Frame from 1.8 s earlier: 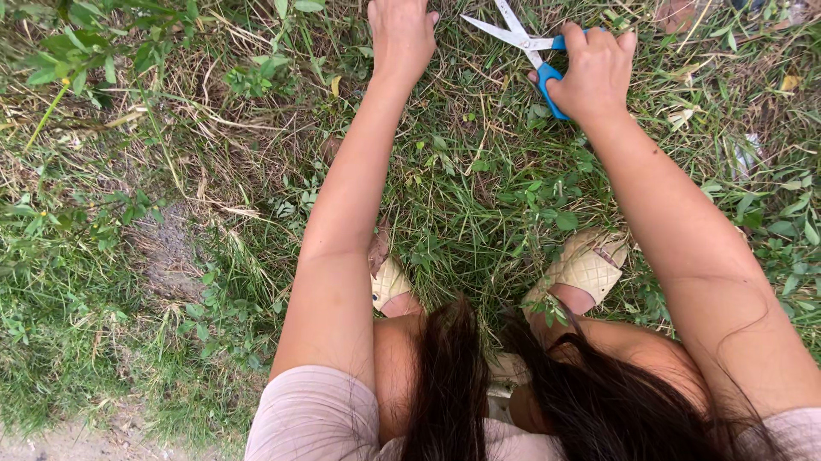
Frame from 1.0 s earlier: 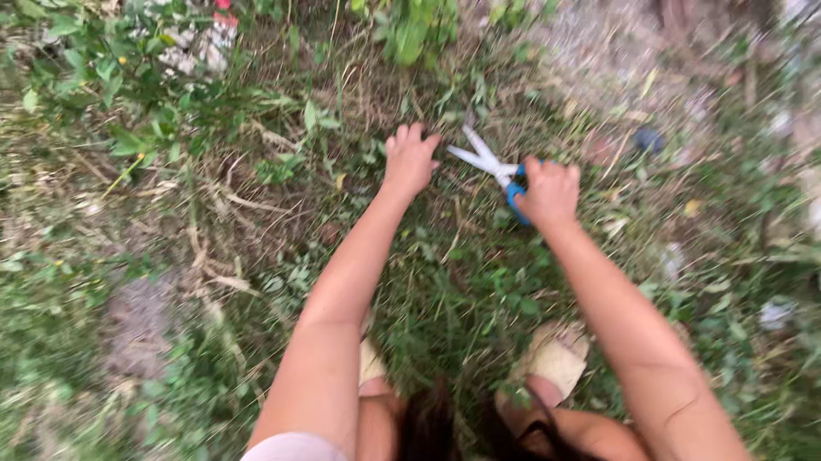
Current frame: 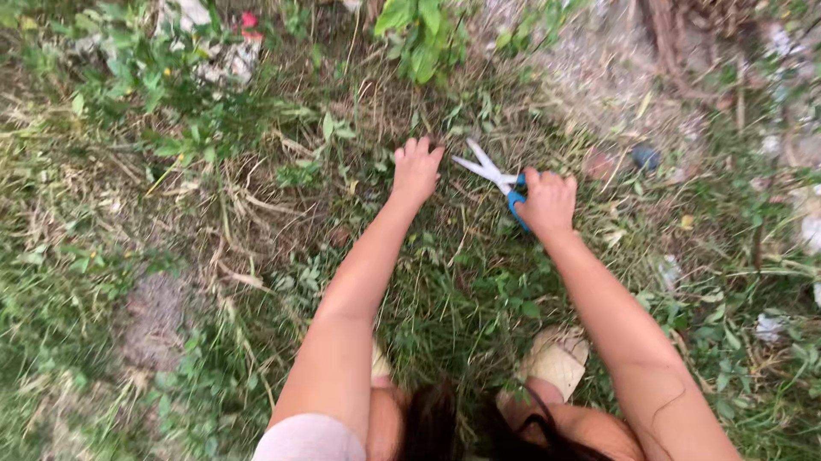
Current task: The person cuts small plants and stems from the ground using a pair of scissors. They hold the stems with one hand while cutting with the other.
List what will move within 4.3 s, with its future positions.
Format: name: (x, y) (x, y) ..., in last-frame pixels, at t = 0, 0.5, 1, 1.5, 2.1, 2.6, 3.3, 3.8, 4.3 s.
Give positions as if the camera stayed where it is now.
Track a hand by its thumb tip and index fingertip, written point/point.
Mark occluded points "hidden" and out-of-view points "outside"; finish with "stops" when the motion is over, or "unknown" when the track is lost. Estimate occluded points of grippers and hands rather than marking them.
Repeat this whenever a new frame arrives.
blue-handled scissors: (500, 179) (500, 198) (497, 200) (496, 179) (495, 202) (502, 196) (510, 198) (508, 215) (490, 222)
left hand: (435, 172)/(441, 147) (423, 173)/(428, 164) (428, 158)/(434, 151) (436, 123)/(436, 104) (450, 159)/(448, 131) (457, 161)/(455, 135) (448, 185)/(452, 157) (426, 195)/(425, 186) (411, 187)/(415, 188)
right hand: (521, 199)/(528, 174) (520, 212)/(525, 188) (514, 215)/(522, 189) (509, 199)/(520, 173) (504, 219)/(516, 188) (509, 214)/(526, 185) (527, 219)/(533, 189) (531, 234)/(532, 201) (518, 226)/(512, 201)

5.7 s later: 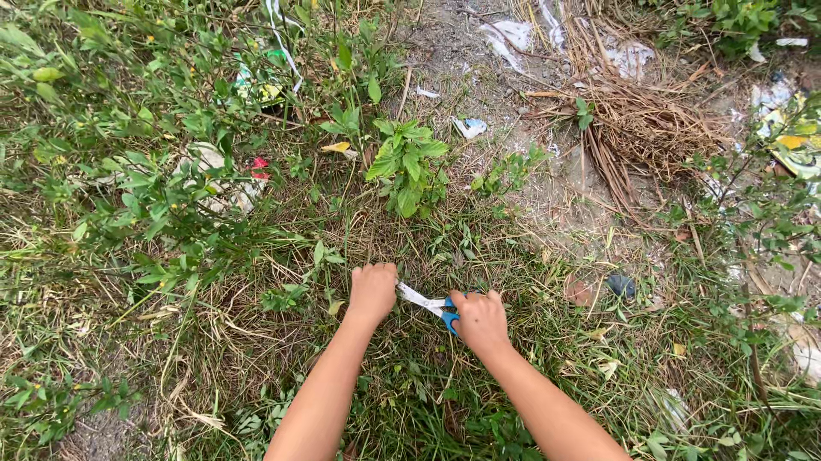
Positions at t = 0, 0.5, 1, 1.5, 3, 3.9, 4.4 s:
blue-handled scissors: (432, 305) (446, 305) (440, 312) (447, 306) (475, 278) (502, 260) (519, 269)
small leafy sprig: hidden (402, 276) (419, 276) (418, 269) hidden hidden hidden
left hand: (385, 283)/(389, 278) (385, 278)/(388, 273) (412, 269)/(412, 265) (410, 263)/(408, 260) (419, 266)/(415, 255) (466, 260)/(459, 226) (483, 277)/(481, 236)
right hand: (458, 322)/(456, 298) (457, 324)/(465, 299) (450, 325)/(461, 314) (449, 325)/(469, 294) (483, 297)/(499, 273) (504, 283)/(525, 263) (512, 291)/(541, 271)

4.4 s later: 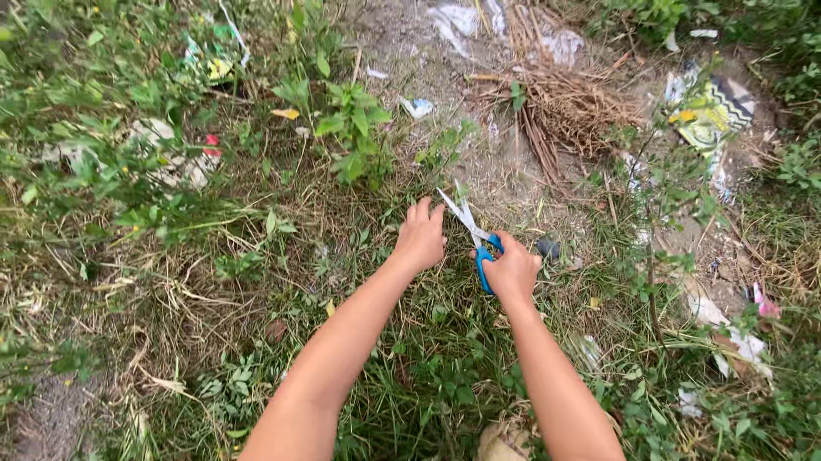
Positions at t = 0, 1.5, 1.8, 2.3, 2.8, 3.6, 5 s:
blue-handled scissors: (475, 232) (477, 241) (477, 246) (483, 269) (479, 279) (486, 265) (438, 280)
left hand: (442, 241)/(438, 203) (411, 244)/(415, 236) (440, 273)/(442, 248) (421, 269)/(420, 267) (407, 285)/(408, 282) (410, 269)/(412, 255) (411, 241)/(413, 237)
right hand: (469, 252)/(494, 233) (494, 261)/(500, 239) (494, 262)/(501, 243) (506, 283)/(501, 260) (502, 290)/(498, 269) (502, 278)/(501, 259) (440, 300)/(454, 271)

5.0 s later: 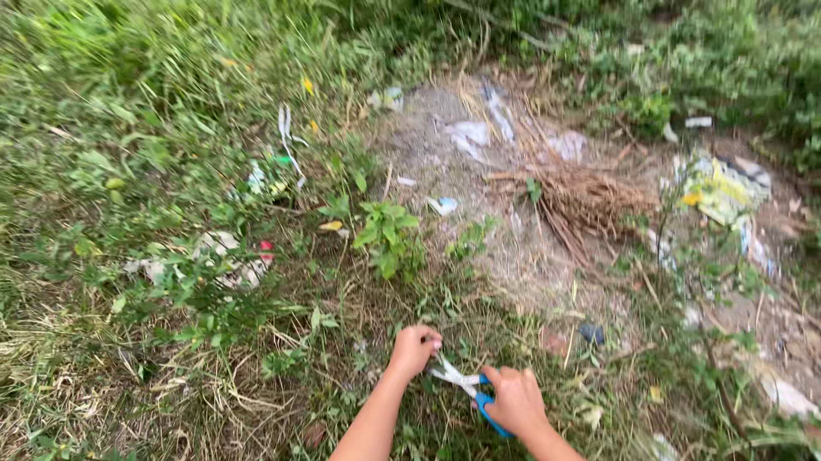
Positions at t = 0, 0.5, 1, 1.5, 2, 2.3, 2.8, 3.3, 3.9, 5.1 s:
blue-handled scissors: (467, 382) (460, 378) (467, 373) (467, 377) (460, 377) (464, 379) (463, 377) (474, 329) (482, 324) (487, 346)
thin green plant stem: (436, 355) (439, 355) (439, 345) (424, 335) (409, 343) (415, 347) (427, 353) (443, 305) (438, 298) hidden
left hand: (438, 344)/(439, 339) (444, 347)/(443, 344) (444, 340)/(442, 334) (430, 337)/(431, 329) (405, 342)/(407, 335) (408, 360)/(410, 347) (423, 359)/(424, 353) (439, 308)/(442, 299) (433, 300)/(433, 292) (431, 380)/(428, 364)
right hand: (472, 404)/(482, 371) (481, 396)/(478, 368) (468, 389)/(481, 374) (471, 390)/(480, 375) (483, 392)/(479, 368) (489, 393)/(484, 370) (490, 394)/(482, 365) (492, 346)/(496, 325) (500, 339)/(504, 324) (512, 365)/(513, 335)

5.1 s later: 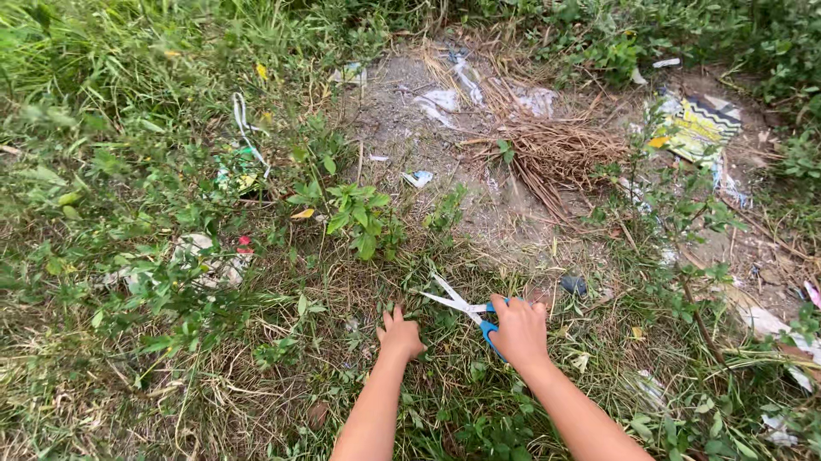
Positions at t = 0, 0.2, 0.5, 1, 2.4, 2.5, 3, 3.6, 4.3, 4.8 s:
blue-handled scissors: (471, 310) (471, 306) (463, 313) (460, 314) (451, 313) (451, 312) (448, 309) (448, 313) (453, 306) (458, 304)
small green weed sprig: hidden hidden (409, 304) (412, 287) (427, 298) (427, 298) (432, 296) (418, 284) stops
left hand: (420, 348)/(416, 333) (406, 337)/(407, 333) (401, 309)/(406, 303) (406, 291)/(407, 287) (418, 295)/(423, 294) (418, 295)/(424, 294) (425, 298)/(431, 297) (409, 284)/(413, 279) (414, 285)/(413, 274) (418, 285)/(418, 273)
right hand: (496, 325)/(495, 297) (495, 328)/(493, 299) (493, 330)/(486, 301) (486, 330)/(480, 301) (479, 324)/(473, 305) (478, 324)/(472, 307) (470, 325)/(471, 302) (467, 322)/(469, 305) (477, 316)/(477, 305) (481, 314)/(479, 300)

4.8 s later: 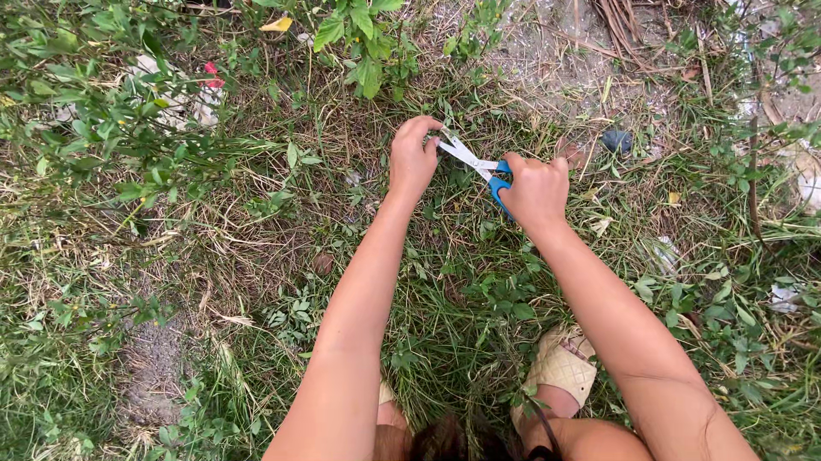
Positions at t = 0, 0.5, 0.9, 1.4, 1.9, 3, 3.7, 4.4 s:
blue-handled scissors: (481, 166) (482, 165) (482, 162) (475, 170) (461, 186) (513, 177) (518, 186) (503, 202)
left hand: (435, 140)/(436, 126) (430, 140)/(433, 128) (411, 169)/(414, 137) (403, 196)/(408, 180) (404, 170)/(407, 145) (467, 235)/(477, 199) (444, 192)/(448, 189) (457, 185)/(452, 183)
right hand: (505, 180)/(507, 164) (504, 181)/(510, 168) (501, 175)/(510, 167) (499, 188)/(500, 165) (491, 207)/(489, 181) (540, 197)/(540, 172) (551, 206)/(545, 179) (541, 209)/(527, 187)

